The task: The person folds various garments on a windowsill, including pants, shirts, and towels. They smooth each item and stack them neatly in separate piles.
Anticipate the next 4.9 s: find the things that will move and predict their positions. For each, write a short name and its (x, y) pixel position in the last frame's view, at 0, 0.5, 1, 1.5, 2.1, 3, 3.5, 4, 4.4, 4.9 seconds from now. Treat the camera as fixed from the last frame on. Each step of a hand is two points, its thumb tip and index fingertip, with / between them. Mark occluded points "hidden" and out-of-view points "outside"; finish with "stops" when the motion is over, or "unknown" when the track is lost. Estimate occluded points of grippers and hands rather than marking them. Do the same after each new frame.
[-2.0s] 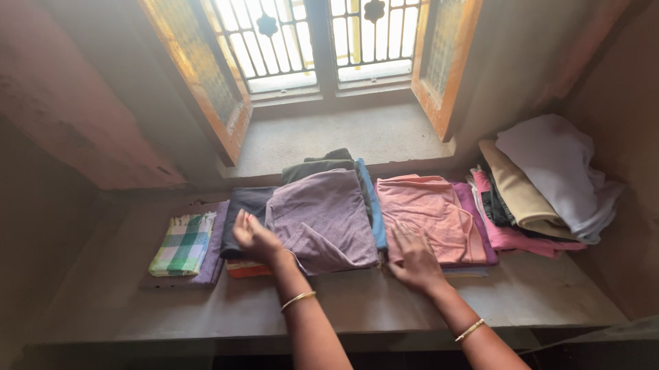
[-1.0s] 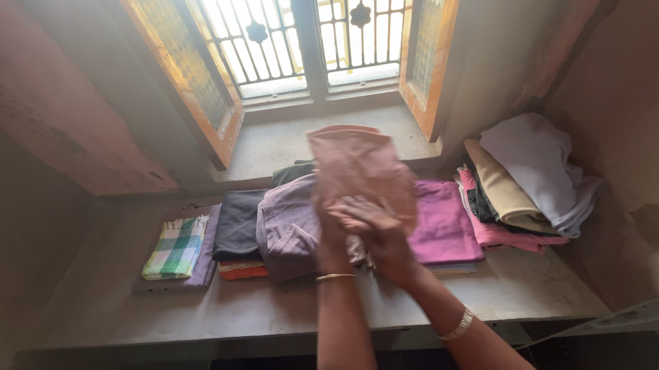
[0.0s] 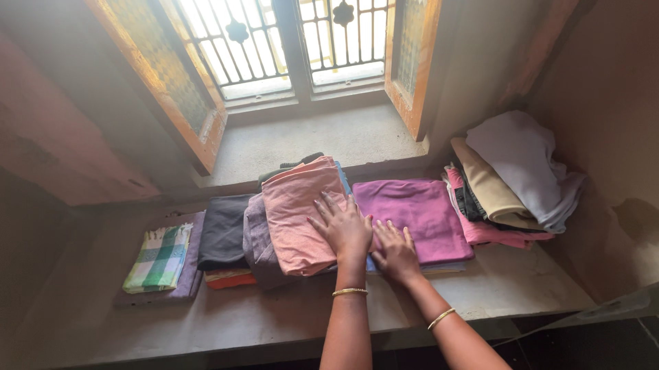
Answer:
magenta folded garment: (414, 220) (429, 200) (377, 193) (307, 211) (323, 257) stops
light blue folded garment: (443, 267) (443, 267) (443, 267) (443, 267) (443, 267) (389, 179) (306, 201) (311, 198) stops
pale yellow folded garment: hidden hidden hidden hidden hidden (343, 192) (265, 235) (267, 242) stops
lavender gray folded garment: (525, 166) (525, 166) (525, 166) (525, 166) (525, 166) (525, 166) (525, 166) (526, 154) (530, 155) (514, 178)
left hand: (370, 216)/(347, 194) (369, 212)/(353, 196) (349, 188)/(371, 178) (255, 201)/(249, 197) (361, 203)/(347, 181) (340, 178)/(365, 161) (232, 206)/(223, 192) (414, 181)/(420, 172) (525, 180)/(519, 161) (457, 172)/(476, 160)
right hand: (372, 250)/(376, 222) (461, 199)/(457, 197) (371, 222)/(361, 200) (330, 232)/(320, 216) (380, 255)/(381, 231) (359, 235)/(365, 195) (317, 244)/(309, 227) (522, 180)/(571, 171) (557, 184)/(565, 178) (521, 207)/(513, 198)

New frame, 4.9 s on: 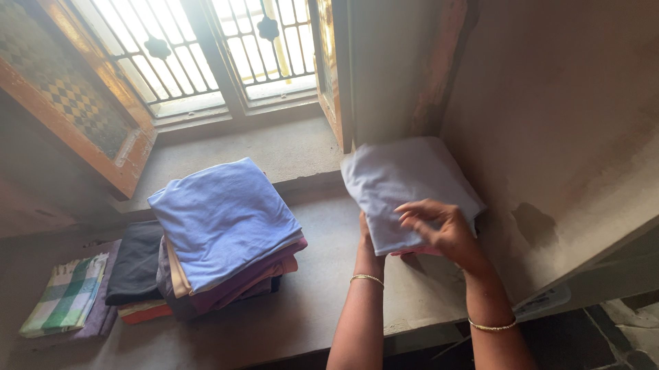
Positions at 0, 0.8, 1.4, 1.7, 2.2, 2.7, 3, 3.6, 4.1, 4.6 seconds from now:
lavender gray folded garment: (410, 192) (420, 205) (337, 214) (325, 235) (319, 237) stops
left hand: (365, 187)/(386, 174) (392, 215)/(412, 196) (324, 245)/(324, 237) (336, 266)/(319, 263) (323, 260)/(310, 241) (324, 246)/(305, 230) (330, 235)/(310, 215) (318, 232)/(296, 223) (317, 232)/(302, 230) (321, 237)/(302, 226)
right hand: (407, 223)/(400, 214) (482, 183)/(466, 180) (360, 200)/(355, 191) (358, 219)/(370, 189) (336, 241)/(358, 214) (340, 228)/(356, 209) (328, 229)/(338, 205) (336, 211)/(357, 195) (311, 230)/(309, 208) (310, 221)/(319, 200)

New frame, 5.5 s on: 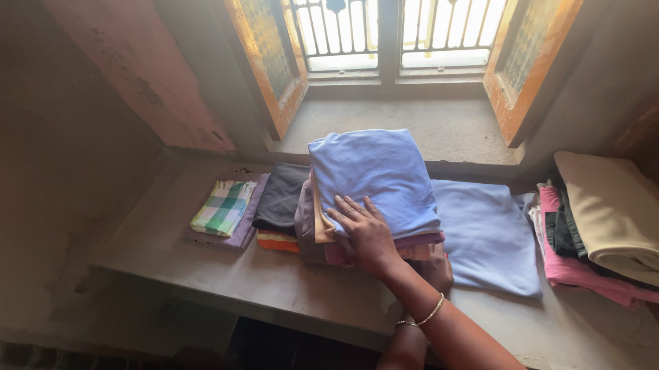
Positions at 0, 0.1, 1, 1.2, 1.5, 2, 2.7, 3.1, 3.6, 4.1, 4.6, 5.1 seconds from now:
light blue folded garment: (373, 183) (373, 184) (450, 145) (470, 134) (361, 180) (358, 186) (427, 162) (479, 223) (470, 229) (477, 238) stops
pale yellow folded garment: (321, 222) (321, 222) (380, 196) (377, 191) (330, 233) (357, 197) stops
left hand: (437, 254)/(432, 242) (436, 253)/(433, 242) (443, 236)/(465, 233) (447, 237)/(463, 232) (448, 236)/(464, 229) (448, 236)/(465, 228) (443, 238)/(460, 231) (435, 241)/(443, 233) (435, 250)/(420, 252) (438, 263)/(420, 256) (476, 222)/(476, 196) (473, 219)/(442, 192)
right hand: (336, 239)/(329, 208) (335, 227)/(330, 207) (511, 179)/(481, 167) (479, 152)/(455, 145) (325, 235)/(311, 215) (326, 218)/(314, 213) (499, 179)/(476, 163) (542, 249)/(530, 234) (507, 272)/(519, 241) (515, 223)/(509, 211) (485, 223)/(484, 202) (474, 217)/(493, 190)

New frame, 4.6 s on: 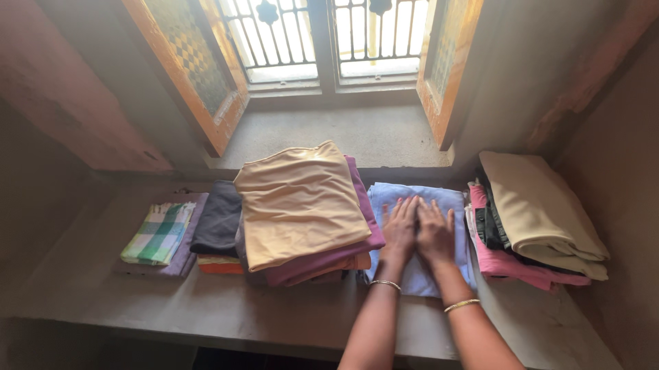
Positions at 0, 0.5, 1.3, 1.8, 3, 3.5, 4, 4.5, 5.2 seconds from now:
pale yellow folded garment: (303, 206) (303, 206) (303, 206) (295, 205) (419, 227) (416, 234) (409, 234) stops
left hand: (412, 218)/(410, 194) (408, 216)/(378, 193) (402, 247)/(394, 221) (367, 274)/(379, 266) (387, 216)/(411, 216) (388, 271)/(374, 262) (412, 229)/(393, 200) (407, 234)/(385, 205) (394, 281)/(390, 281)
right hand: (421, 219)/(418, 198) (410, 213)/(426, 186) (410, 237)/(434, 209) (340, 222)/(352, 213) (453, 252)/(454, 251) (456, 274)/(468, 258) (419, 234)/(431, 210) (406, 221)/(411, 197) (385, 228)/(393, 208)

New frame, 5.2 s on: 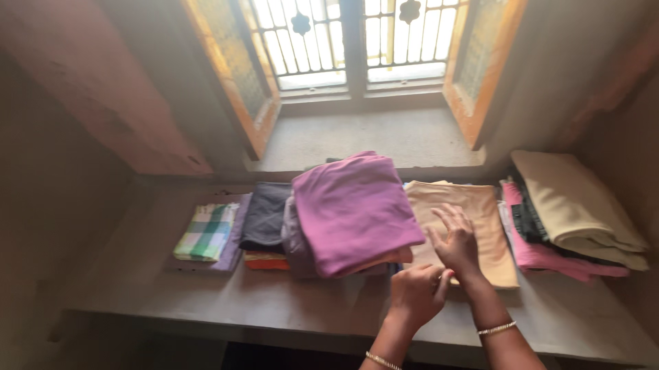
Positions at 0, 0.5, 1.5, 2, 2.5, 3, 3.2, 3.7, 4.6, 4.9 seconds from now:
magenta folded garment: (355, 213) (353, 214) (383, 229) (476, 265) (453, 237) (456, 232) (453, 235) (453, 235) (453, 225) (457, 216)
left hand: (443, 275)/(438, 276) (299, 242)/(299, 234) (357, 224)/(379, 212) (409, 227)/(433, 228) (420, 235)/(408, 199) (428, 241)/(427, 212) (450, 234)/(447, 212) (444, 236)/(430, 206) (443, 233)/(426, 204) (441, 232)/(423, 204)
right hand: (427, 227)/(434, 207) (316, 283)/(317, 229) (464, 229)/(448, 232) (523, 248)/(507, 248) (480, 242)/(508, 217) (493, 237)/(492, 217) (459, 219)/(456, 205) (444, 227)/(455, 202) (481, 198)/(476, 194) (482, 191)/(480, 189)

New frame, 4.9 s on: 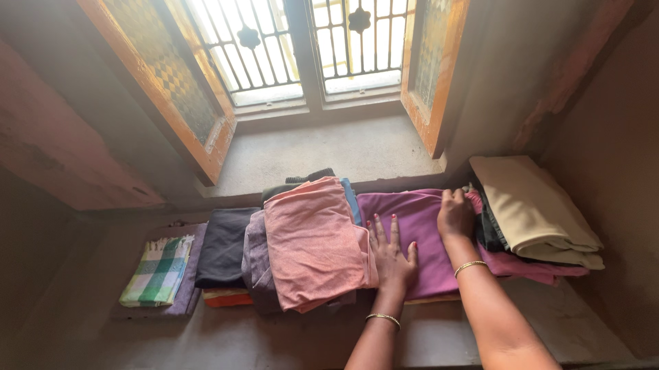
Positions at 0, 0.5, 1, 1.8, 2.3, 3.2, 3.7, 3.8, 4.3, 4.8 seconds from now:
salmon pink folded garment: (317, 243) (317, 243) (317, 243) (316, 241) (396, 227) (415, 234) stops
magenta folded garment: (418, 242) outside stops
left hand: (412, 244)/(390, 215) (414, 228)/(398, 202) (436, 260)/(432, 244) (301, 255)/(273, 251) (426, 254)/(419, 223) (402, 263)/(408, 269) (429, 266)/(421, 261) (428, 254)/(408, 225) (419, 239)/(407, 210) (421, 242)/(377, 216)
right hand: (449, 195)/(447, 193) (427, 233)/(439, 209) (428, 232)/(438, 208) (424, 230)/(437, 211) (421, 225)/(395, 212) (465, 254)/(465, 240) (443, 253)/(437, 234) (422, 252)/(426, 227) (415, 234)/(421, 209) (421, 226)/(447, 200)

